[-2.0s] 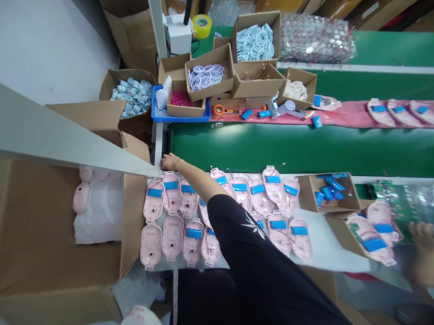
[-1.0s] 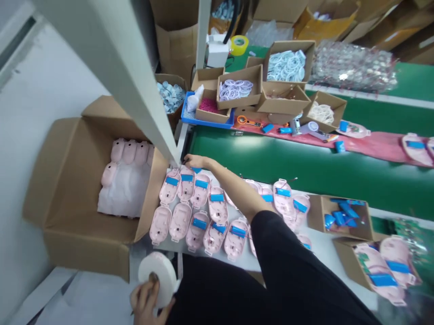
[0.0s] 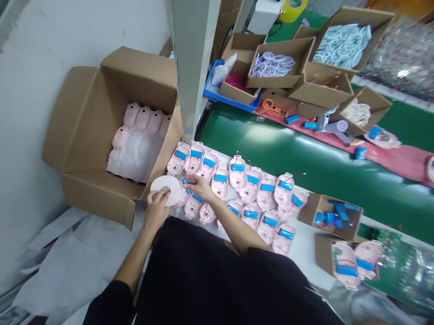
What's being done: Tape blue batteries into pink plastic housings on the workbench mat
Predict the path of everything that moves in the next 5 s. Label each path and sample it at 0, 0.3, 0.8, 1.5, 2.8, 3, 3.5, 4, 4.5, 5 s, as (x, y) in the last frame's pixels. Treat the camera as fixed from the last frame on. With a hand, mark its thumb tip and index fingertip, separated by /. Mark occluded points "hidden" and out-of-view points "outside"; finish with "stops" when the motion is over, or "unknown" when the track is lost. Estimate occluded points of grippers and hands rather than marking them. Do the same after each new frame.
white tape roll: (166, 190) (167, 188) (149, 212) (141, 218) (269, 248) (274, 256) (284, 270) (257, 261) (192, 231) (162, 224)
blue battery: (186, 184) (185, 181) (191, 174) (181, 186) (185, 182) stops
blue battery: hidden hidden hidden hidden hidden (346, 226) (367, 289) (316, 300) (219, 257) (176, 247)
left hand: (171, 203)/(170, 192) (175, 200)/(171, 188) (162, 223)/(156, 214) (153, 227)/(146, 219) (297, 274)/(275, 242) unknown
right hand: (182, 188)/(184, 179) (181, 185)/(185, 177) (189, 178)/(192, 169) (186, 190)/(182, 181) (322, 234)/(314, 226) (339, 227)/(336, 217) (357, 282)/(334, 260) (305, 298)/(278, 266) (209, 258)/(207, 244) (171, 246)/(175, 233)

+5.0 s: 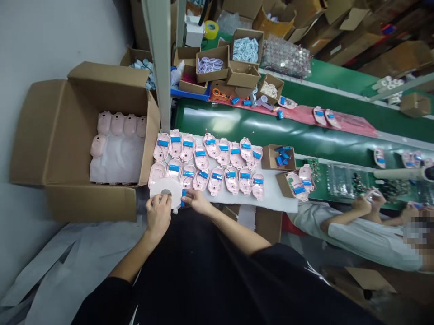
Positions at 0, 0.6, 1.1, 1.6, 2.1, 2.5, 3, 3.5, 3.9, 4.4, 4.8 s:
white tape roll: (166, 193) (145, 203) (140, 217) (148, 205) (196, 175) (248, 189) (280, 201) (296, 180) (307, 178) stops
blue battery: (184, 198) (173, 159) (155, 171) (157, 170) stops
pink housing with battery: (258, 186) (258, 186) (258, 186) (258, 186) (258, 186) (258, 186) (258, 186) (258, 186) (258, 186) (271, 194) (296, 134)
pink housing with battery: (245, 181) (245, 181) (245, 181) (245, 181) (245, 181) (245, 181) (245, 181) (245, 181) (245, 181) (254, 182) (272, 125)
left hand: (165, 206)/(173, 195) (153, 213)/(148, 205) (148, 223)/(142, 217) (154, 212)/(147, 207) (207, 189)/(201, 176) (267, 208)/(265, 195) (309, 219)/(304, 207) (325, 198)/(318, 188) (306, 195)/(297, 194) (268, 193)/(265, 196) (280, 137)/(275, 141)
right hand: (179, 201)/(179, 196) (170, 162)/(171, 161) (160, 173)/(157, 171) unknown

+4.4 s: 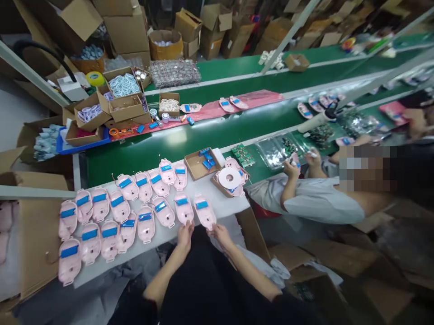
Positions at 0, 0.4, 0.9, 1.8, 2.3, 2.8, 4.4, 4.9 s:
pink housing with battery: (204, 212) (196, 146) (160, 143) (167, 147) stops
pink housing with battery: (183, 209) (172, 148) (146, 145) (154, 160) stops
pink housing with battery: (180, 175) (180, 175) (180, 175) (159, 171) (138, 158) stops
pink housing with battery: (167, 172) (167, 172) (167, 172) (136, 170) (126, 165) stops
pink housing with battery: (159, 183) (159, 183) (159, 183) (159, 183) (159, 183) (167, 188) (136, 160) (136, 160)
pink housing with battery: (144, 187) (144, 187) (144, 187) (144, 187) (144, 187) (144, 187) (120, 163) (120, 163)
left hand: (193, 219)/(193, 222) (178, 159)/(177, 163) (150, 152)/(150, 157) (137, 179)/(138, 183) (127, 176)/(125, 177) (145, 200)/(145, 197) (22, 248)/(11, 249) (9, 256)/(3, 254)
right hand: (211, 221)/(211, 226) (200, 152)/(203, 159) (163, 151)/(165, 156) (162, 176)/(165, 181) (157, 170)/(159, 175) (169, 191)/(174, 196) (14, 239)/(21, 235) (39, 219)/(45, 207)

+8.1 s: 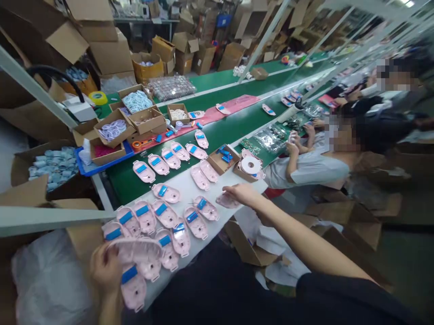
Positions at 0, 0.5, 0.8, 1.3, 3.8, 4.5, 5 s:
pink housing with battery: (166, 193) (166, 193) (164, 195) (135, 175) (156, 171) stops
pink housing with battery: (206, 209) (206, 209) (206, 209) (220, 214) (141, 177) stops
empty pink housing: (134, 250) (184, 186) stops
empty pink housing: hidden hidden hidden hidden (38, 254) (231, 228) (228, 198)
left hand: (120, 230)/(117, 224) (181, 172)/(181, 170) (184, 195)/(178, 191) (142, 190)/(141, 185) unknown
right hand: (226, 194)/(224, 192) (227, 182)/(230, 184) (227, 198)/(227, 201) (227, 217)/(229, 222) (37, 270)/(39, 253) (238, 226)/(238, 228) (236, 205)/(228, 202)

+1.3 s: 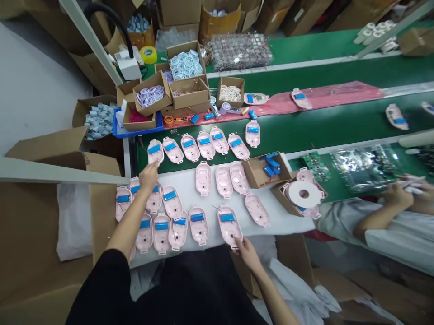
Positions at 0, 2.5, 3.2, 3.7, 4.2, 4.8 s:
pink housing with battery: (155, 153) (178, 154) stops
pink housing with battery: (229, 227) (162, 155) stops
empty pink housing: hidden (75, 189) (233, 254) (247, 215) (236, 217) (237, 221)
empty pink housing: hidden hidden hidden (224, 225) (217, 212) (215, 212)
right hand: (235, 237)/(235, 242) (72, 201)/(75, 189) (242, 259)/(242, 259) (253, 228)/(244, 220) (251, 229)/(241, 225) (255, 218)/(254, 209)

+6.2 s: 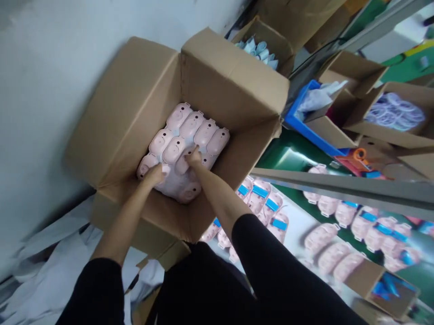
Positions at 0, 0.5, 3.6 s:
pink housing with battery: (278, 227) (278, 227) (318, 173)
empty pink housing: (186, 160) (350, 316) hidden
empty pink housing: (163, 172) (240, 268) hidden
left hand: (165, 173)/(163, 168) (242, 300)/(242, 286) (313, 188)/(306, 181)
right hand: (185, 156)/(196, 147) outside (316, 299)/(321, 286)

